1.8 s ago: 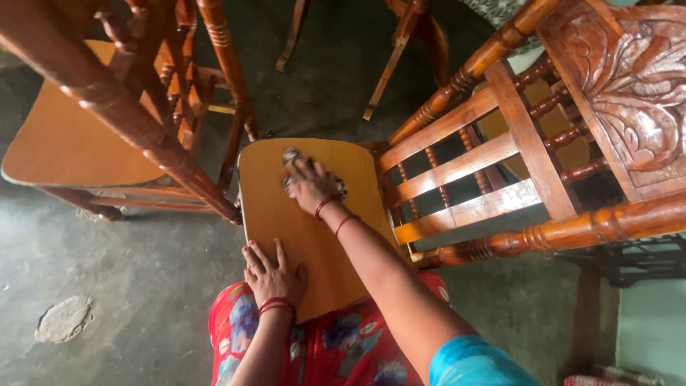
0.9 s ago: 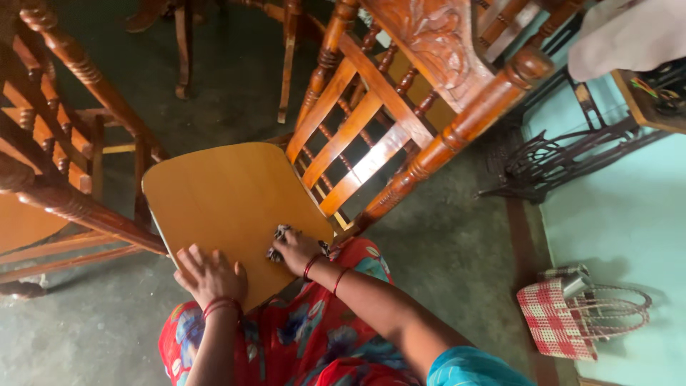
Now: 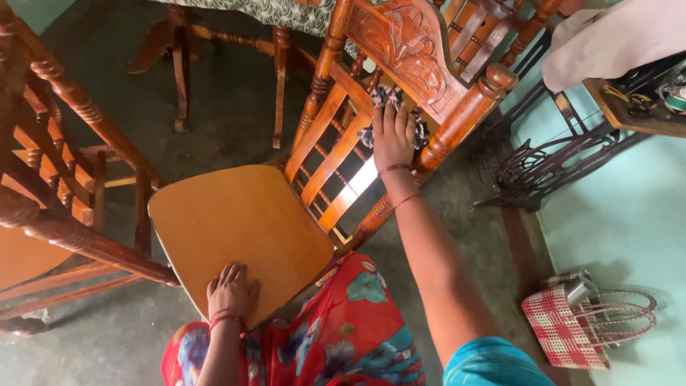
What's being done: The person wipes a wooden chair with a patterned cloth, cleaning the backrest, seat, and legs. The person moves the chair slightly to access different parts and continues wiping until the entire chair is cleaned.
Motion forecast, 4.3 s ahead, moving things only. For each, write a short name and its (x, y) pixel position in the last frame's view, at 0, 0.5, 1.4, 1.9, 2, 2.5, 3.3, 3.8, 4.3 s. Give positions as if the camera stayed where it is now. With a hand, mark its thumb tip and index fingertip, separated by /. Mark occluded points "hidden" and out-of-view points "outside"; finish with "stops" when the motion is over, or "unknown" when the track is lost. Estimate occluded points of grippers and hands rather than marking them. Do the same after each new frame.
black and pink patterned cloth: (391, 116) (390, 151) (357, 99) (322, 181) (322, 190) (385, 115) (340, 169) (407, 42) (360, 38)
right hand: (379, 125)/(380, 103) (374, 162)/(375, 146) (339, 107)/(340, 85) (298, 194)/(299, 185) (305, 208)/(306, 200) (371, 130)/(378, 108) (345, 169)/(341, 159) (403, 54)/(401, 14) (348, 49)/(347, 26)

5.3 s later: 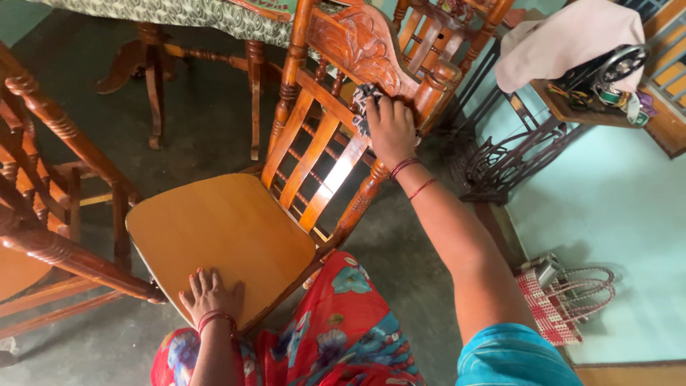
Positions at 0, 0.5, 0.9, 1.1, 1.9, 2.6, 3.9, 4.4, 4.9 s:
black and pink patterned cloth: (373, 109) (430, 73) (420, 114) (397, 147) (410, 144) (341, 215) (354, 215) (363, 195) (326, 230)
right hand: (375, 115)/(370, 97) (425, 80)/(443, 52) (400, 129)/(421, 104) (378, 161)/(396, 140) (397, 154)/(420, 135) (336, 226)/(338, 217) (361, 217)/(355, 210) (368, 199)/(365, 186) (325, 237)/(330, 224)

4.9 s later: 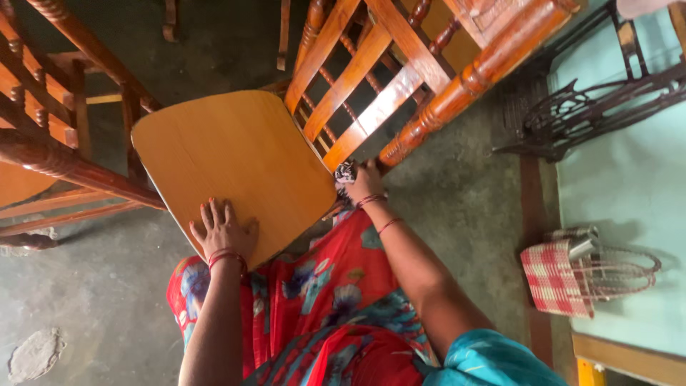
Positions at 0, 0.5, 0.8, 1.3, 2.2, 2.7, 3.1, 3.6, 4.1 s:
black and pink patterned cloth: (346, 176) (333, 194) (297, 176) (267, 171) (220, 183) (235, 111) (286, 128) (277, 190) (305, 32)
left hand: (255, 221)/(225, 200) (256, 222)/(224, 202) (257, 222)/(226, 203) (261, 226)/(231, 204) (221, 212)/(192, 202) (232, 220)/(204, 201) (233, 220)/(208, 202) (250, 202)/(220, 184) (251, 201)/(221, 183)
right hand: (344, 183)/(351, 170) (332, 195)/(335, 187) (286, 199)/(299, 183) (257, 189)/(260, 183) (205, 204)/(185, 191) (222, 123)/(213, 101) (274, 140)/(281, 119) (258, 205)/(271, 191) (290, 42)/(304, 23)

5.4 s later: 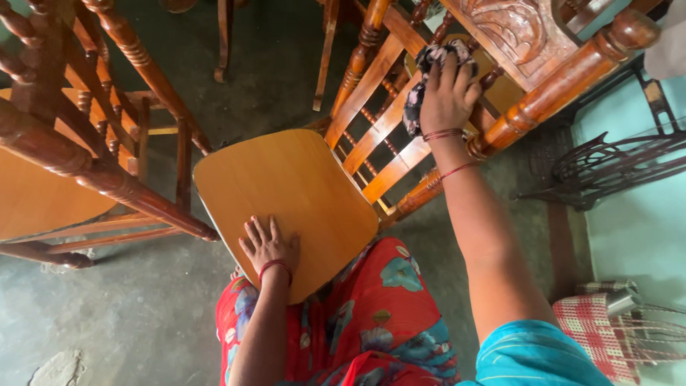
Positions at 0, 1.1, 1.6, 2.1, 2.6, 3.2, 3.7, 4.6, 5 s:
black and pink patterned cloth: (434, 79) (438, 109) (357, 186) (391, 114) (370, 117) (339, 142) (354, 95) (334, 202) (427, 71)
right hand: (430, 85)/(436, 71) (428, 135)/(440, 119) (354, 192)/(352, 185) (393, 128)/(397, 100) (370, 125)/(369, 112) (347, 149)/(340, 126) (338, 122)/(346, 94) (337, 210)/(335, 188) (419, 86)/(427, 59)

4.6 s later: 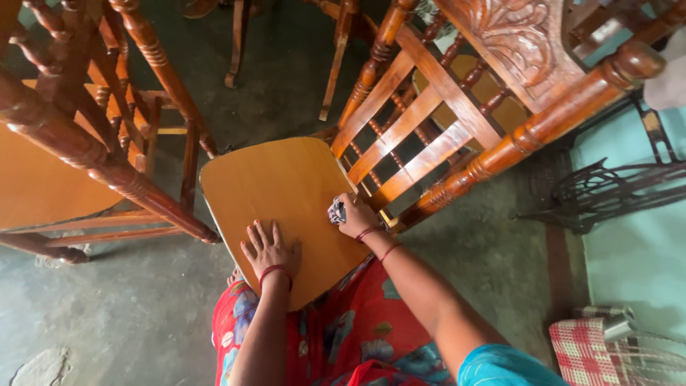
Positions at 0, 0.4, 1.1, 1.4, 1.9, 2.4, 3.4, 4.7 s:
black and pink patterned cloth: (340, 210) (438, 87) (387, 146) (453, 114) (388, 162) (366, 184) (373, 135) (408, 148)
right hand: (342, 218)/(341, 197) (429, 101)/(439, 76) (385, 163)/(378, 154) (441, 129)/(449, 108) (374, 177)/(374, 169) (366, 194)/(359, 180) (359, 152)/(356, 142) (395, 173)/(388, 157)

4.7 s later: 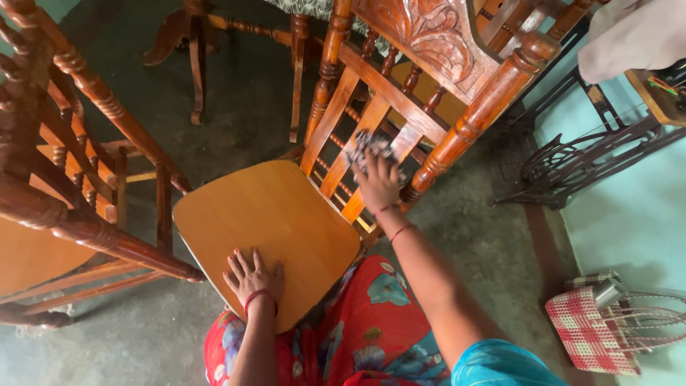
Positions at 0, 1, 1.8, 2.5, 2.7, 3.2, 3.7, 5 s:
black and pink patterned cloth: (371, 152) (368, 45) (471, 59) (495, 49) (487, 38) (486, 32) (466, 37) (352, 149)
left hand: (280, 262)/(251, 248) (279, 265)/(250, 251) (279, 269)/(250, 254) (280, 272)/(251, 258) (277, 272)/(248, 260) (304, 292)/(271, 281) (331, 308)/(299, 291) (278, 261)/(256, 240)
right hand: (363, 178)/(353, 165) (356, 70)/(351, 60) (448, 88)/(444, 76) (492, 23)/(514, 4) (492, 15)/outside (490, 7)/outside (484, 17)/outside (343, 169)/(336, 161)

